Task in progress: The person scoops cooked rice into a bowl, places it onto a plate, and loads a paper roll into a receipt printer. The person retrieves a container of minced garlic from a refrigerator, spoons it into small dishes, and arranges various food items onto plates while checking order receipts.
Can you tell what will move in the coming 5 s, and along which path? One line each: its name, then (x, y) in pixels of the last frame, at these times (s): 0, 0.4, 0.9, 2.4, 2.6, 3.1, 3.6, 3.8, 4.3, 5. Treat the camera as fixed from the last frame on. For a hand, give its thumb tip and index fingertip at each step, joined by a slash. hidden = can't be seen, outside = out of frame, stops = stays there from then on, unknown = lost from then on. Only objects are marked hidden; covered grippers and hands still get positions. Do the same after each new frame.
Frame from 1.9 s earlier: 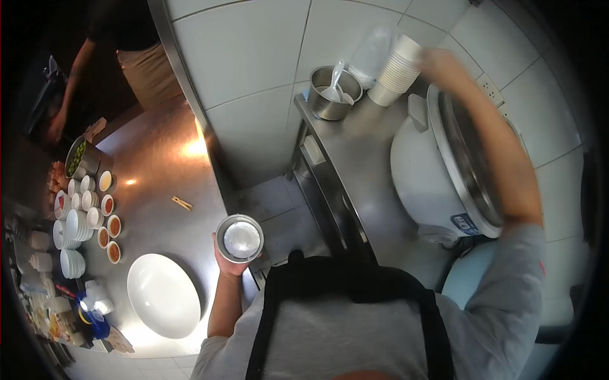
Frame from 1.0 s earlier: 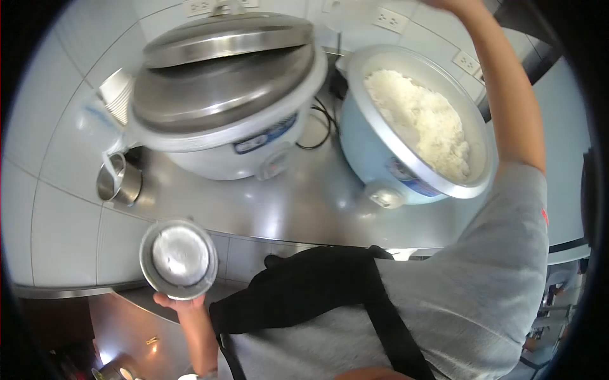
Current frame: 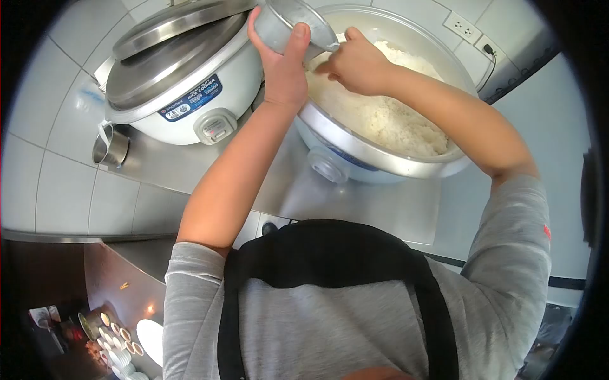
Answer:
small metal bowl: (293, 27) (313, 30) (377, 25) (299, 18) (305, 19) (351, 27) (344, 28) (352, 30) stops
white rice paddle: (319, 68) (393, 113) (380, 10) (341, 105) (377, 122) (359, 14) (349, 21) (357, 22) (362, 27) (363, 28)
left hand: (299, 24)/(265, 10) (314, 20)/(292, 13) outside/(370, 9) (304, 3)/(275, 6) (302, 3)/(281, 6) outside/(344, 12) (321, 1)/(345, 11) (331, 3)/(350, 15) (316, 1)/(355, 15) (310, 1)/(355, 14)
right hand: (337, 75)/(326, 75) (405, 109)/(392, 110) (426, 37)/(402, 7) (352, 105)/(354, 106) (387, 120)/(390, 121) (400, 36)/(382, 13) (376, 37)/(367, 33) (394, 35)/(384, 36) (389, 35)/(379, 37) (398, 45)/(386, 40)

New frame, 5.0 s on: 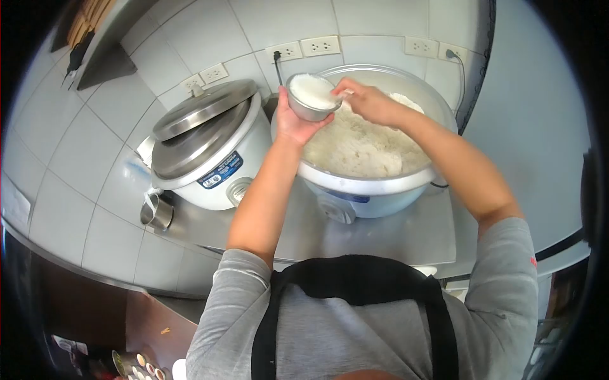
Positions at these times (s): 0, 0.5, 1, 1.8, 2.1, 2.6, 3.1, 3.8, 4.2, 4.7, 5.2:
small metal bowl: (313, 97) (196, 212) outside hidden hidden hidden outside outside outside outside hidden
white rice paddle: (324, 92) (235, 90) (128, 209) (158, 202) (158, 202) (158, 202) hidden hidden hidden hidden hidden
large white oval plate: (179, 370) (179, 370) (179, 370) (179, 370) (179, 370) (179, 370) (179, 370) (179, 370) outside outside hidden
steel rice cooker lid: (204, 108) (204, 108) (204, 108) (204, 108) (198, 109) (256, 56) (361, 112) (282, 260) hidden hidden hidden
white receipt paper roll: hidden hidden (94, 318) (124, 333) (126, 325) (141, 332) (156, 320) outside hidden hidden hidden
left hand: (280, 87)/(315, 84) (170, 223)/(183, 196) (192, 379)/outside (156, 348)/(136, 347) (159, 346)/(136, 348) (157, 343)/(145, 343) (195, 337)/(171, 332) outside outside outside unknown
right hand: (343, 97)/(337, 97) (235, 98)/(227, 91) (128, 199)/(124, 202) (154, 81)/(166, 70) (181, 91)/(193, 84) (236, 23)/(225, 15) (362, 74)/(351, 61) (199, 300)/(188, 284) outside outside unknown

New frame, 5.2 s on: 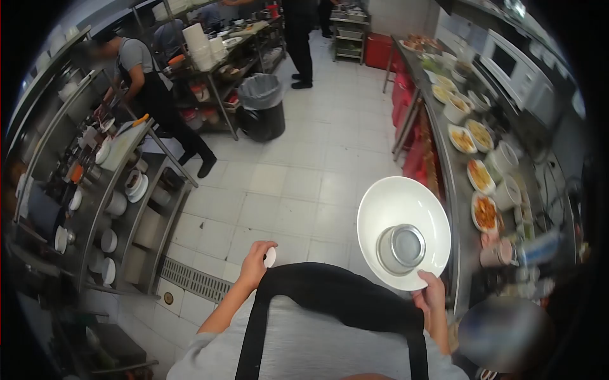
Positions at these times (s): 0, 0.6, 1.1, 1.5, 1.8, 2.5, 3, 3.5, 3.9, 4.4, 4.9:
small metal bowl: (402, 248) (313, 78) (260, 38) (239, 29) (231, 33) (242, 21) hidden hidden hidden hidden hidden
large white oval plate: (403, 232) (313, 77) (259, 37) (240, 27) (232, 31) (242, 21) hidden hidden hidden hidden hidden
white receipt paper roll: (269, 256) (235, 140) (238, 94) (237, 83) (252, 82) (253, 52) (313, 28) (370, 50) (415, 52) (425, 61) (424, 62)
left hand: (282, 268)/(276, 246) (246, 144)/(234, 134) (244, 95)/(235, 91) (241, 83)/(230, 83) (252, 83)/(244, 82) (256, 52)/(247, 52) (307, 25)/(315, 32) (370, 49)/(373, 51) (416, 56)/(414, 51) (426, 63)/(425, 59) (425, 64)/(425, 60)
right hand: (422, 272)/(419, 259) (335, 87)/(332, 89) (274, 41)/(271, 44) (246, 31)/(244, 33) (234, 35)/(233, 37) (263, 42)/(256, 41) (312, 30)/(318, 24) (448, 15)/(449, 15) (498, 8)/(501, 8) (510, 10)/(516, 14) (510, 12)/(515, 15)

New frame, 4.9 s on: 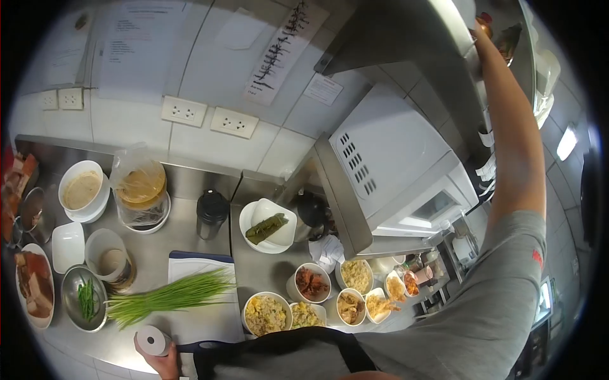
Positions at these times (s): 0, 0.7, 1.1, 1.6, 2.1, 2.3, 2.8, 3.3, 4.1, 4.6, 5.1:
white receipt paper roll: (153, 341) (149, 345) (209, 376) (368, 365) (394, 366) (386, 376) outside outside outside (140, 360) (141, 354)
tall brown bottle with red cap: (483, 27) (540, 118) (540, 258) (531, 306) (483, 342) (484, 345) (471, 359) (537, 312) (500, 250) (529, 76) hidden
dark sauce bottle with yellow label: (490, 42) (490, 42) (490, 42) (490, 42) (490, 42) (490, 42) (490, 42) (490, 42) (490, 42) (490, 42) (472, 16)
left hand: (171, 345)/(136, 333) (167, 349)/(133, 339) (225, 373)/(189, 373) (375, 366)/(365, 359) (397, 373)/(391, 358) outside/(384, 368) outside outside outside (155, 360)/(124, 357) (157, 355)/(125, 348)
right hand: (452, 14)/(444, 17) (561, 122)/(540, 97) (538, 273)/(545, 242) (522, 317)/(532, 296) (485, 349)/(482, 328) (483, 353)/(483, 329) (478, 359)/(472, 346) (551, 312)/(544, 299) (557, 150)/(543, 134) (546, 54)/(524, 48) (460, 8)/(464, 11)

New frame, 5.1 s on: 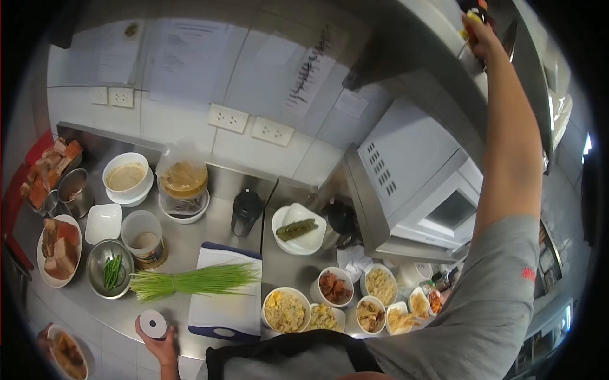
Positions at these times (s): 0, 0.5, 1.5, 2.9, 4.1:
white receipt paper roll: (153, 325) (172, 302) (434, 315) (470, 264) hidden
black receipt printer: hidden hidden hidden (511, 251) (501, 226)
left hand: (169, 330)/(139, 316) (226, 343)/(185, 279) (474, 320)/(473, 323) (494, 277)/(502, 269) (496, 208)/(497, 204)
right hand: (461, 14)/(466, 18) (498, 143)/(500, 139) (475, 352)/(486, 340) (498, 276)/(500, 268) (500, 217)/(501, 213)

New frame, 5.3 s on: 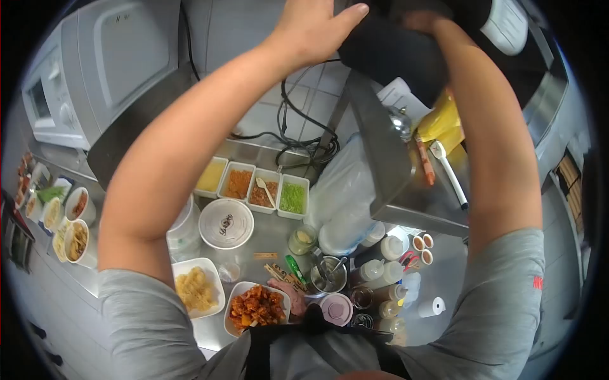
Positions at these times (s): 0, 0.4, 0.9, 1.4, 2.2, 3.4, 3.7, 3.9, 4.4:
white receipt paper roll: (432, 307) (432, 307) (432, 307) (432, 307) hidden hidden outside outside outside
black receipt printer: (395, 49) (404, 68) hidden hidden hidden hidden hidden hidden hidden
left hand: (361, 10)/outside (368, 77)/(376, 44) unknown

